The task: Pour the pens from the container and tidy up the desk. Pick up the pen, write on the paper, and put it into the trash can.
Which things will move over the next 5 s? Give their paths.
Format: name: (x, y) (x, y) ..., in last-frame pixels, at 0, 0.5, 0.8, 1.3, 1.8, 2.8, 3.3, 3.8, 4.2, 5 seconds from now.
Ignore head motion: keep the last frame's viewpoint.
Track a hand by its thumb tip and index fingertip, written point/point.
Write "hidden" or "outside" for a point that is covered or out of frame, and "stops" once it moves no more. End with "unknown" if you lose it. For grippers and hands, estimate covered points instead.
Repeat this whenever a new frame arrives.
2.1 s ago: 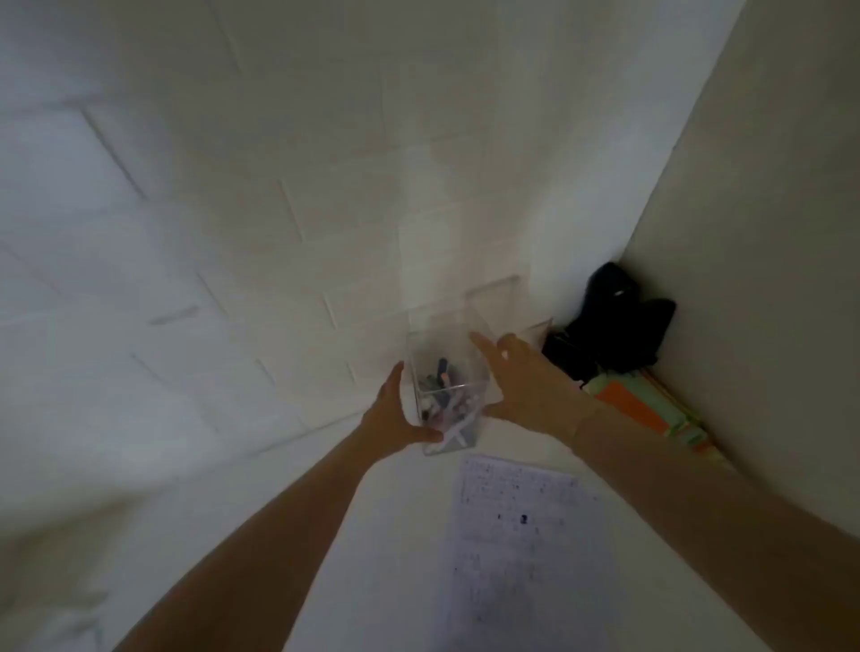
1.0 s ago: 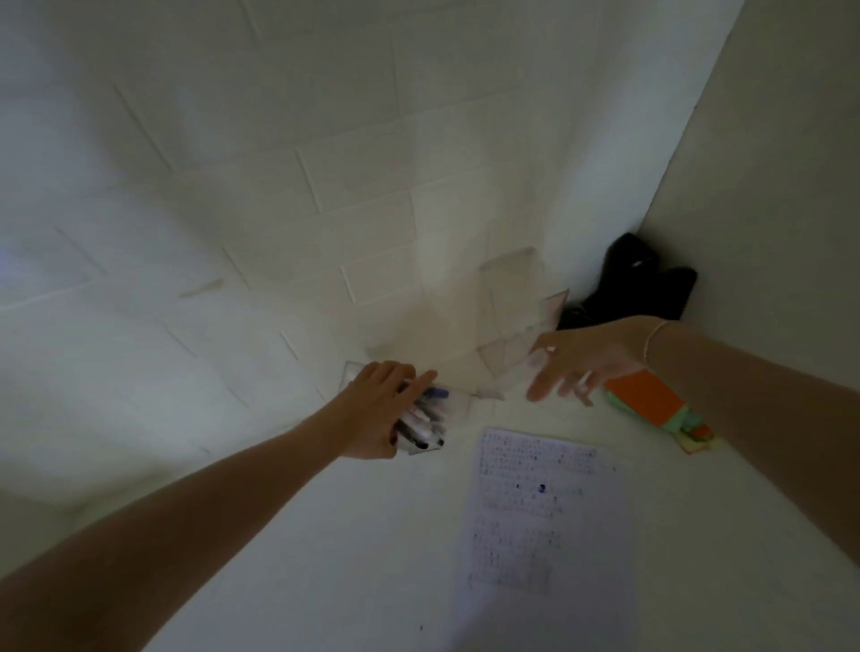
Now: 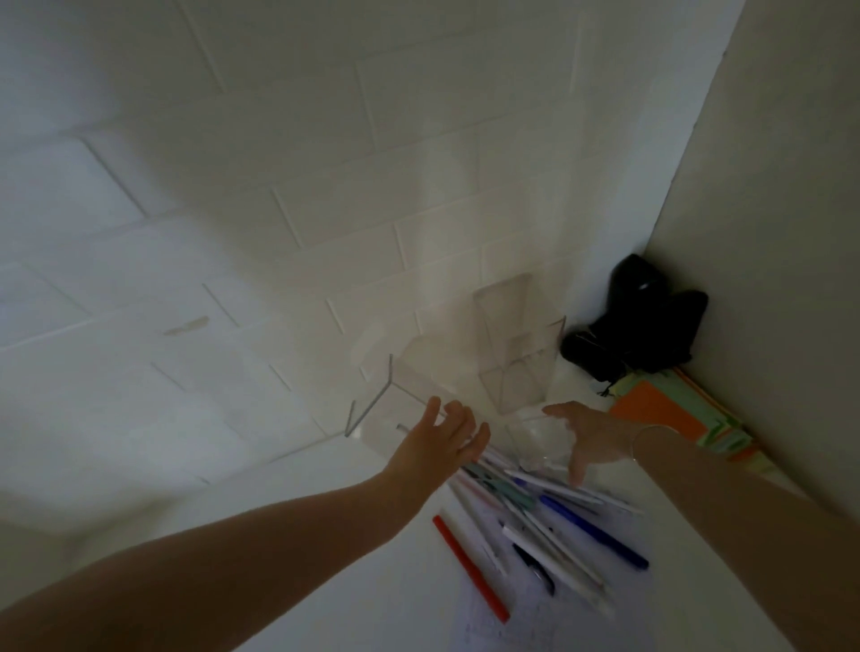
clear plastic pen container: (427, 414) (438, 383) (444, 360) (438, 402) (442, 371) (428, 361) (458, 363) stops
bunch of assorted pens: (537, 511) (537, 511) (537, 511) (537, 511) (537, 511) (468, 478) (463, 486) (490, 505) stops
white pen with blue grip: hidden hidden hidden (231, 533) (231, 533) (231, 533) (231, 533) (231, 533) (231, 533) (339, 470)
left hand: (420, 466)/(465, 412) (411, 433)/(490, 395) (419, 430)/(504, 391) (429, 472)/(428, 364) (441, 437)/(389, 349) (435, 404)/(396, 328) (469, 407)/(430, 339) (451, 410)/(428, 415) (353, 440)/(360, 434) (330, 477)/(331, 483)
right hand: (569, 485)/(545, 408) (571, 476)/(546, 396) (566, 472)/(544, 390) (490, 423)/(514, 390) (455, 346)/(454, 349) (463, 456)/(459, 439) (469, 476)/(458, 456) (457, 436)/(454, 404) (445, 439)/(433, 434) (343, 470)/(360, 464)

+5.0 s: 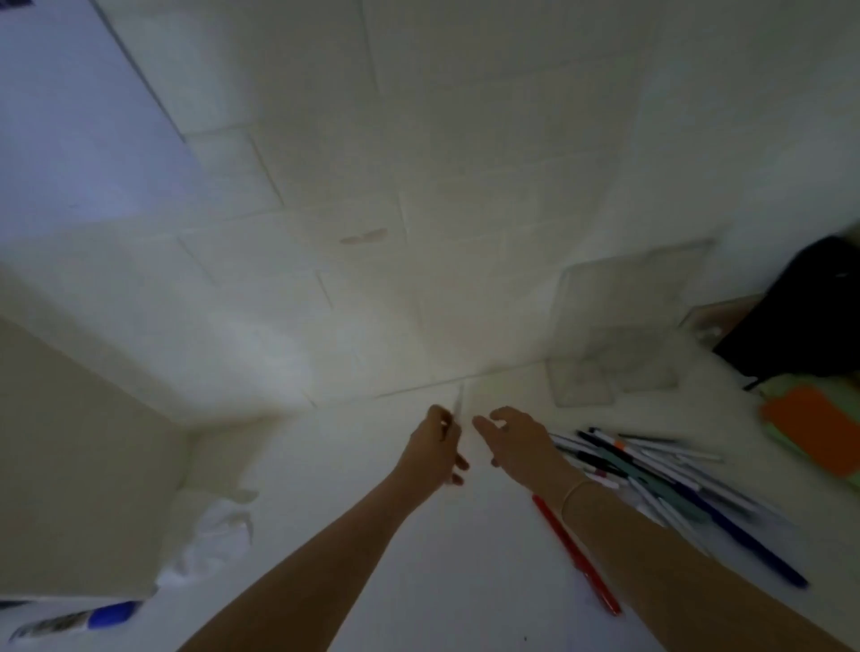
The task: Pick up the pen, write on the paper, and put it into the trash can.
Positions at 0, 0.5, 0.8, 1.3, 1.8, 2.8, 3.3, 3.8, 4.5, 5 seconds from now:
white pen with blue grip: (456, 417) (678, 440) (712, 625) (672, 632) (684, 610) (682, 609) (685, 609) (682, 608) (650, 609) (628, 590)
left hand: (454, 422)/(452, 428) (666, 481)/(682, 500) outside outside (653, 636)/outside outside/(620, 601) outside/(615, 594) outside/(619, 590) (592, 607)/(618, 580) (604, 593)/(615, 580)
right hand: (474, 417)/(484, 415) (655, 439)/(654, 477) (660, 614)/(660, 630) (661, 611)/(642, 590) (642, 578)/(649, 626) (637, 582)/(633, 617) (636, 582)/(642, 611) (636, 576)/(644, 613) (637, 588)/(628, 604) (633, 575)/(605, 588)

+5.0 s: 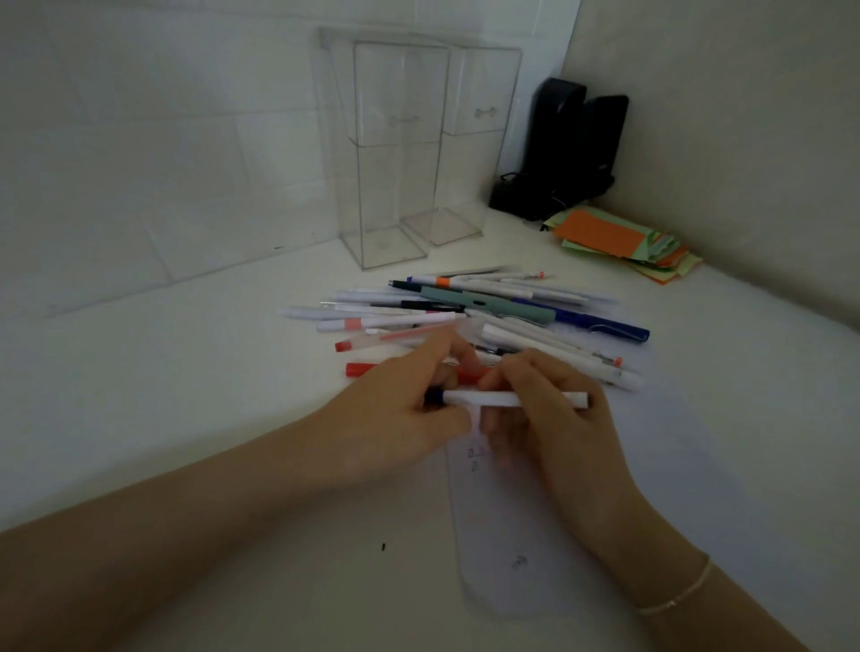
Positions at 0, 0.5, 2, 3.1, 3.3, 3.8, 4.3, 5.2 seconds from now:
white pen with blue grip: (504, 399) (538, 368) outside hidden hidden hidden hidden hidden
thick white pen: (560, 358) hidden hidden (610, 249) (602, 250) (654, 276) (564, 382) (558, 387)
left hand: (476, 408)/(484, 378) (523, 374)/(513, 345) outside (548, 292)/(538, 269) (549, 274)/(546, 266) (605, 303)/(598, 310) (482, 386)/(457, 394) (478, 385)/(455, 396)
right hand: (503, 354)/(475, 395) (551, 332)/(533, 366) outside (618, 227)/(604, 226) (612, 222)/(610, 233) (580, 259)/(580, 275) (500, 389)/(517, 411) (498, 398)/(522, 421)

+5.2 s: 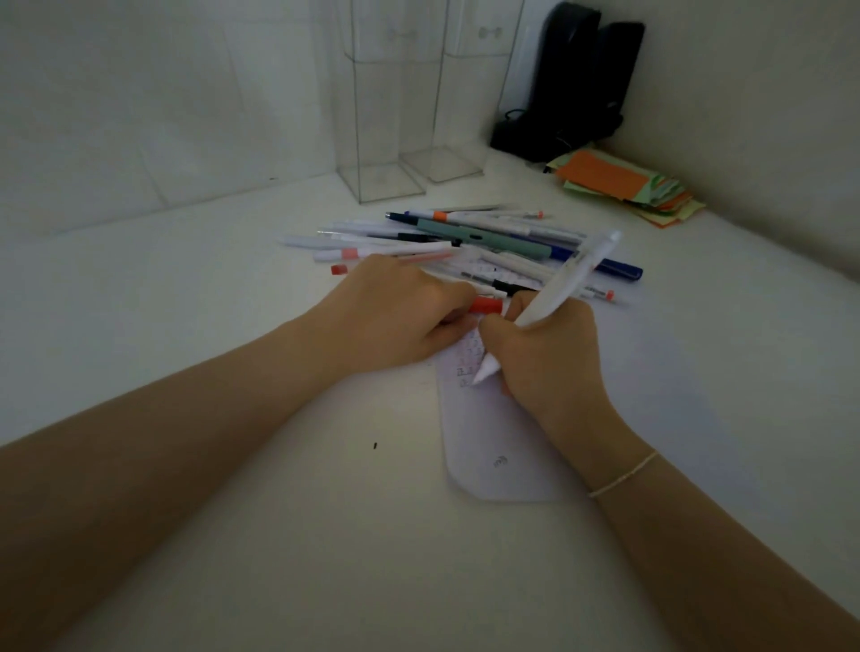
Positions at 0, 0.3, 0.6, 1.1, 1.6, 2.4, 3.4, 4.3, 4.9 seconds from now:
thick white pen: (546, 307) (594, 305) (548, 309) (540, 308) (515, 300) (526, 280) outside hidden hidden
red fountain pen: (481, 307) (481, 307) (481, 307) (481, 307) (481, 307) (481, 307) (481, 307) (481, 307) (466, 297)
left hand: (470, 310)/(447, 321) (474, 318)/(453, 297) (475, 316)/(454, 299) (485, 314)/(469, 316) (483, 286)/(461, 314) (466, 282)/(464, 291) outside (672, 245)/(717, 256) (476, 305)/(470, 284)
right hand: (489, 323)/(510, 341) (518, 272)/(531, 297) (518, 275)/(506, 288) (500, 284)/(510, 294) (513, 260)/(519, 280) (530, 249)/(558, 246) outside outside (500, 311)/(486, 303)

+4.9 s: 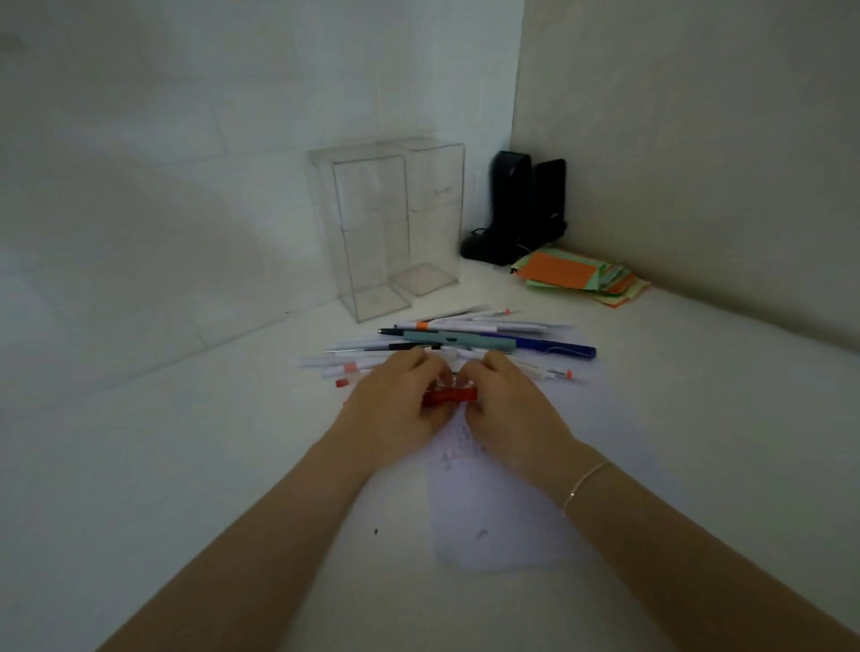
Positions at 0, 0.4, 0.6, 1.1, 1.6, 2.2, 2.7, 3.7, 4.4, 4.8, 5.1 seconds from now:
red fountain pen: (441, 395) (424, 350) (427, 342) (449, 359) (509, 319) (558, 390) (521, 385) (511, 401) (539, 384) (526, 388) (523, 391)
red pen cap: hidden (392, 306) (382, 325) (404, 370) (413, 345) (402, 375) (394, 397) (394, 397) (402, 396) (423, 400) (428, 404)
left hand: (454, 398)/(448, 381) (405, 320)/(409, 326) (405, 327)/(399, 324) (448, 372)/(436, 362) (416, 344)/(431, 333) (467, 428)/(475, 410) (482, 510)/(486, 409) (484, 510)/(486, 395) (420, 394)/(425, 379) (446, 402)/(444, 394) (453, 403)/(453, 393)
right hand: (475, 400)/(464, 395) (447, 383)/(451, 361) (456, 351)/(453, 346) (444, 353)/(437, 360) (497, 304)/(478, 324) (506, 370)/(508, 392) (479, 396)/(490, 409) (476, 410)/(491, 430) (489, 369)/(496, 389) (509, 368)/(506, 379) (507, 376)/(504, 388)

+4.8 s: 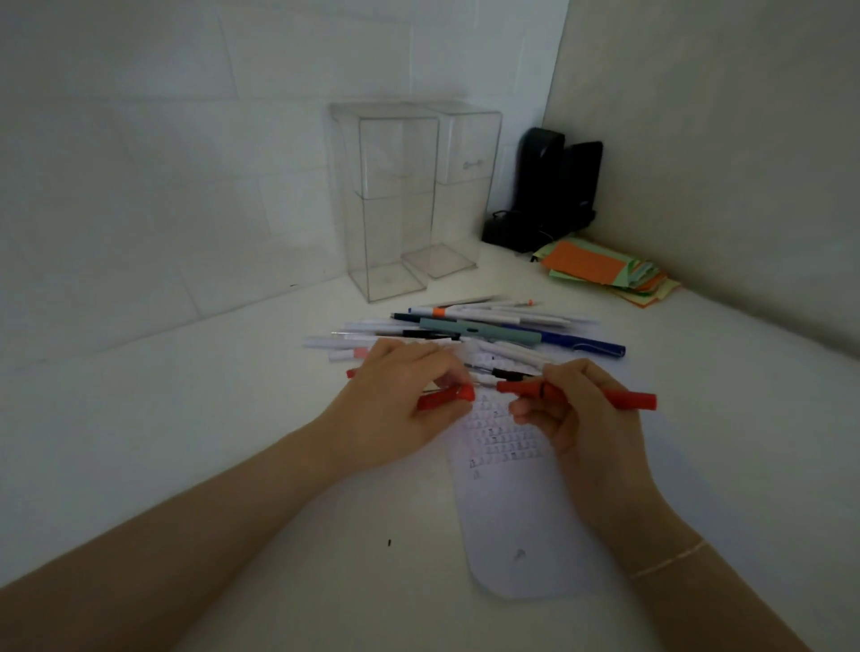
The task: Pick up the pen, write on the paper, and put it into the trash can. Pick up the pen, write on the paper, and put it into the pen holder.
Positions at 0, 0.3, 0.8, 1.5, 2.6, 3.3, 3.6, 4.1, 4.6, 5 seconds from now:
red fountain pen: (575, 395) (568, 398) (515, 396) (842, 406) hidden hidden hidden hidden hidden hidden
clear pen with black cap: (494, 372) (494, 372) (494, 372) (494, 372) (494, 372) (494, 372) (496, 375) (580, 299) (598, 321) (676, 305)
red pen cap: (445, 397) (451, 401) (467, 400) (759, 400) hidden hidden hidden hidden hidden hidden
left hand: (472, 401)/(468, 391) (481, 403)/(479, 391) (499, 400)/(502, 386) (761, 426)/(739, 377) outside (484, 378)/(491, 373) (492, 381)/(499, 365) (545, 360)/(524, 320) (565, 357)/(540, 373) (471, 345)/(453, 391)
right hand: (545, 368)/(544, 381) (540, 377)/(538, 390) (534, 354)/(496, 387) (804, 374)/(789, 390) outside (540, 383)/(520, 368) (528, 373)/(519, 360) (515, 295)/(544, 319) (542, 311)/(521, 335) (612, 280)/(611, 303)

